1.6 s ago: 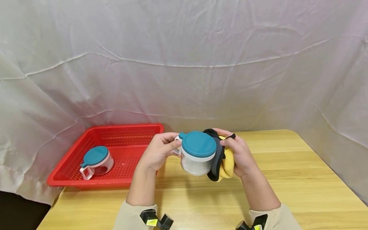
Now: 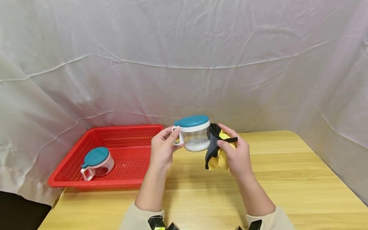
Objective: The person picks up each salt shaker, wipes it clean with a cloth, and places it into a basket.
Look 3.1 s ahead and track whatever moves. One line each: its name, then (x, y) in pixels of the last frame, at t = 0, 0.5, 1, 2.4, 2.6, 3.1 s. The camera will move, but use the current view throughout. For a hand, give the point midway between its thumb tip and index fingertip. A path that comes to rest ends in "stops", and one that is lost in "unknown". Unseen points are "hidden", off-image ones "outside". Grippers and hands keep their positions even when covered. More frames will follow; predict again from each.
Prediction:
clear salt shaker with teal lid: (194, 133) (194, 132) (191, 133) (197, 166) (201, 173) hidden
yellow and gray cloth: (219, 150) (209, 146) (206, 147) (220, 159) (221, 163) hidden
left hand: (180, 128) (180, 127) (181, 127) (194, 149) (198, 155) unknown
right hand: (219, 134) (206, 142) (205, 145) (215, 148) (216, 151) unknown

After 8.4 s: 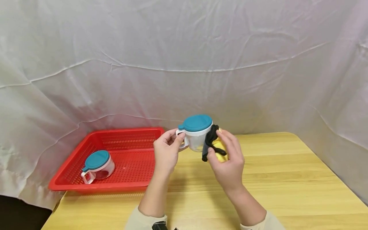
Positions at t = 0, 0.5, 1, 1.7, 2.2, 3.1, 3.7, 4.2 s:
clear salt shaker with teal lid: (197, 132) (200, 131) (198, 133) (187, 127) (199, 131) (199, 138) (197, 139) hidden
yellow and gray cloth: (214, 145) (200, 150) (211, 144) (204, 146) (201, 149) (223, 149) (222, 148) hidden
left hand: (184, 132) (187, 133) (186, 132) (174, 128) (186, 132) (184, 135) (184, 136) unknown
right hand: (215, 140) (197, 153) (207, 144) (202, 148) (196, 153) (224, 133) (220, 138) unknown

